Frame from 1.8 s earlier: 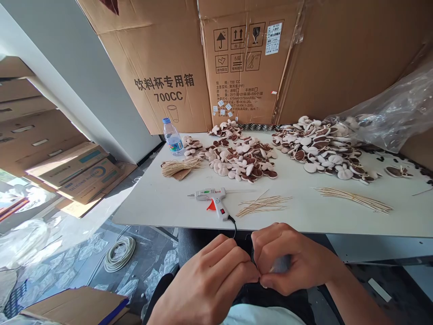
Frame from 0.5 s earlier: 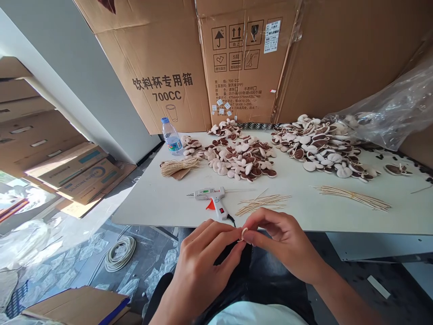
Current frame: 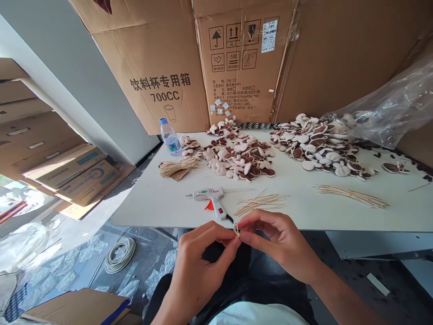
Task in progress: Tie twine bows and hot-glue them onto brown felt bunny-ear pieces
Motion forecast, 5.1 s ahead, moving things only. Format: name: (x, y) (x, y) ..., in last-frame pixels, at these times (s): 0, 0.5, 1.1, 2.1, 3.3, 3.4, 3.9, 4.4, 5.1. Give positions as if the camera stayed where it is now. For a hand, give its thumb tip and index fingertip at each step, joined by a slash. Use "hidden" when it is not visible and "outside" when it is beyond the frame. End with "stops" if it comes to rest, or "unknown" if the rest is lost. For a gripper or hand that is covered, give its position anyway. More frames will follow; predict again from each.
beige twine bow: (237, 231) (234, 229) (232, 234) (164, 228) (161, 221) (162, 221) (154, 218) (151, 215) (162, 216)
brown felt bunny-ear piece: hidden hidden hidden (253, 167) (155, 209) (157, 209) (148, 206) (142, 203) (155, 203)
white hot glue gun with red trigger: (210, 196) (210, 196) (210, 196) (210, 196) (212, 202) (212, 202) (209, 199) (232, 179) (227, 194)
left hand: (237, 237)/(240, 245) (237, 234)/(240, 243) (227, 235)/(235, 238) (160, 227)/(164, 231) (159, 222)/(164, 227) (159, 221)/(165, 226) (152, 219)/(158, 223) (149, 218)/(153, 219) (161, 218)/(166, 220)
right hand: (240, 235)/(237, 232) (238, 233)/(238, 233) (236, 233)/(241, 232) (254, 176)/(266, 173) (201, 208)/(217, 212) (204, 209)/(218, 211) (208, 211)/(214, 203) (216, 200)/(214, 199) (208, 209)/(206, 212)

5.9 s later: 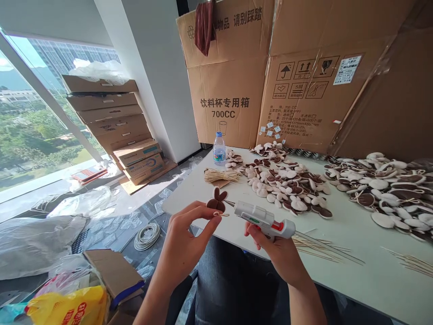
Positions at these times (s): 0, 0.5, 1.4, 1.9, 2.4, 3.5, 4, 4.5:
beige twine bow: (221, 214) (223, 215) (223, 218) (224, 219) (224, 220) (224, 219) (224, 219) (229, 221)
brown felt bunny-ear piece: (217, 202) (219, 204) (218, 204) (219, 205) (219, 205) (220, 204) (220, 204) (226, 206)
white hot glue gun with red trigger: (262, 219) (260, 220) (263, 221) (263, 221) (263, 221) (265, 221) (265, 221) (277, 221)
left hand: (220, 216)/(223, 220) (222, 217)/(224, 221) (222, 219)/(226, 223) (222, 220)/(226, 223) (222, 221)/(226, 224) (222, 220)/(227, 222) (222, 221)/(226, 222) (227, 223)/(230, 225)
right hand: (248, 225)/(247, 233) (247, 226)/(249, 239) (248, 227)/(257, 247) (247, 228)/(254, 246) (247, 227)/(253, 245) (248, 227)/(255, 248) (248, 227)/(252, 246) (259, 228)/(256, 243)

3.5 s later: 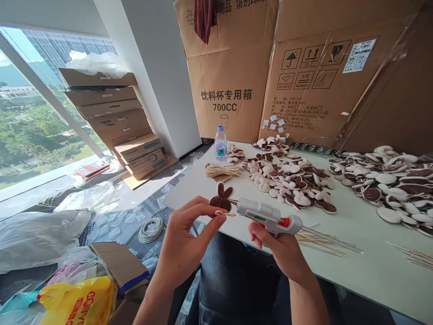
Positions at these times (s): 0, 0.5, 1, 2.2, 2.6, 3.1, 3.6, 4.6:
beige twine bow: (225, 214) (226, 215) (231, 216) (255, 235) (256, 233) (253, 230) (249, 227) (248, 224)
brown felt bunny-ear piece: (221, 199) (222, 199) (227, 201) (255, 222) (256, 221) (253, 218) (251, 217) (249, 218)
white hot glue gun with red trigger: (267, 216) (267, 216) (281, 216) (293, 209) (294, 208) (291, 210) (290, 212) (289, 220)
left hand: (224, 215)/(229, 217) (224, 216)/(228, 217) (229, 218)/(232, 220) (255, 237)/(255, 248) (257, 238)/(249, 245) (255, 232)/(253, 239) (251, 227)/(249, 233) (249, 227)/(245, 231)
right hand: (250, 222)/(257, 242) (250, 222)/(254, 240) (261, 223)/(258, 238) (263, 216)/(267, 216) (264, 216)/(265, 215) (260, 214)/(263, 213) (258, 216)/(259, 217) (255, 221)/(258, 220)

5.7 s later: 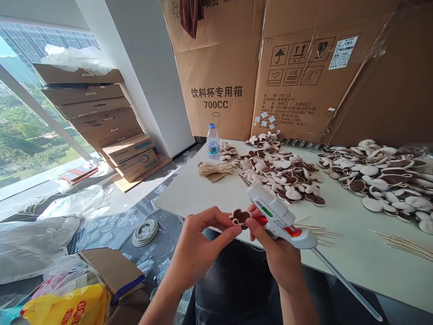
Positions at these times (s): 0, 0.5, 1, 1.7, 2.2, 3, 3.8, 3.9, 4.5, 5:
beige twine bow: (239, 224) (240, 225) (239, 223) (241, 222) (241, 223) (240, 224) (247, 219) (247, 219) (243, 219) (242, 217)
white hot glue gun with red trigger: (277, 215) (276, 217) (275, 216) (277, 213) (278, 212) (279, 215) (287, 209) (287, 209) (283, 214) (282, 216)
left hand: (241, 227)/(234, 235) (242, 227)/(235, 235) (242, 226)/(233, 235) (243, 224)/(235, 232) (244, 224)/(234, 231) (241, 224)/(239, 228) (248, 232)/(243, 221) (246, 234)/(242, 222) (237, 224)/(238, 220) (237, 219)/(239, 222)
right hand: (247, 219)/(250, 217) (247, 219)/(249, 217) (248, 218)/(249, 216) (249, 217)/(249, 215) (251, 216)/(250, 215) (249, 220)/(250, 217) (256, 212)/(257, 212) (256, 212)/(257, 212) (253, 213)/(254, 219) (251, 214)/(252, 204)

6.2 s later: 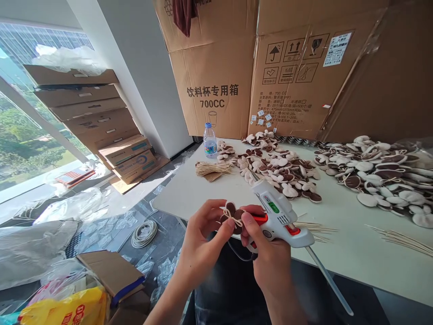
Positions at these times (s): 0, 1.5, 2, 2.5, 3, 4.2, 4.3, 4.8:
beige twine bow: (231, 218) (227, 216) (229, 217) hidden hidden (234, 211) (232, 210) (216, 207)
brown felt bunny-ear piece: (232, 218) (227, 219) (227, 217) (245, 215) (244, 220) (232, 213) (229, 212) (217, 209)
white hot glue gun with red trigger: (279, 215) (268, 216) (267, 213) (272, 205) (272, 207) (261, 207) (259, 205) (231, 202)
left hand: (235, 217)/(234, 214) (228, 214)/(231, 221) (226, 216)/(229, 218) (236, 232)/(241, 229) (234, 225)/(240, 224) (233, 217)/(232, 215) (229, 213)/(228, 211) (217, 202)/(223, 207)
right hand: (243, 213)/(242, 218) (236, 218)/(235, 216) (240, 210)/(237, 215) (246, 208)/(242, 206) (246, 210)/(243, 208) (240, 207)/(236, 207) (239, 204)/(234, 204) (222, 205)/(223, 210)

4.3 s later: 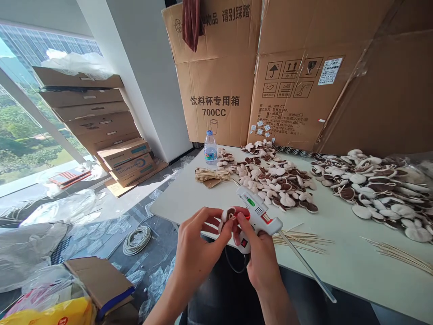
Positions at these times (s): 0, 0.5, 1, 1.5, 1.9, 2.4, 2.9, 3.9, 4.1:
beige twine bow: (231, 217) (217, 213) (213, 210) (215, 208) (220, 210) (227, 215) (226, 217) stops
brown felt bunny-ear piece: (229, 218) (217, 215) (213, 212) (215, 208) (220, 212) (224, 214) stops
white hot glue gun with red trigger: (258, 212) (230, 209) (230, 205) (232, 207) (226, 201) stops
left hand: (228, 220)/(228, 217) (218, 208)/(223, 213) (212, 207)/(216, 209) (214, 209)/(220, 204) (219, 213)/(221, 200) (222, 216)/(223, 214) (214, 214)/(223, 218) (224, 216)/(225, 212) (223, 214)/(224, 218)
right hand: (239, 211)/(234, 211) (221, 211)/(221, 217) (217, 211)/(226, 213) (225, 217)/(228, 220) (233, 207)/(230, 216) (230, 223)/(228, 229) (227, 230)/(229, 224) (233, 233)/(234, 224) (232, 233)/(235, 225)

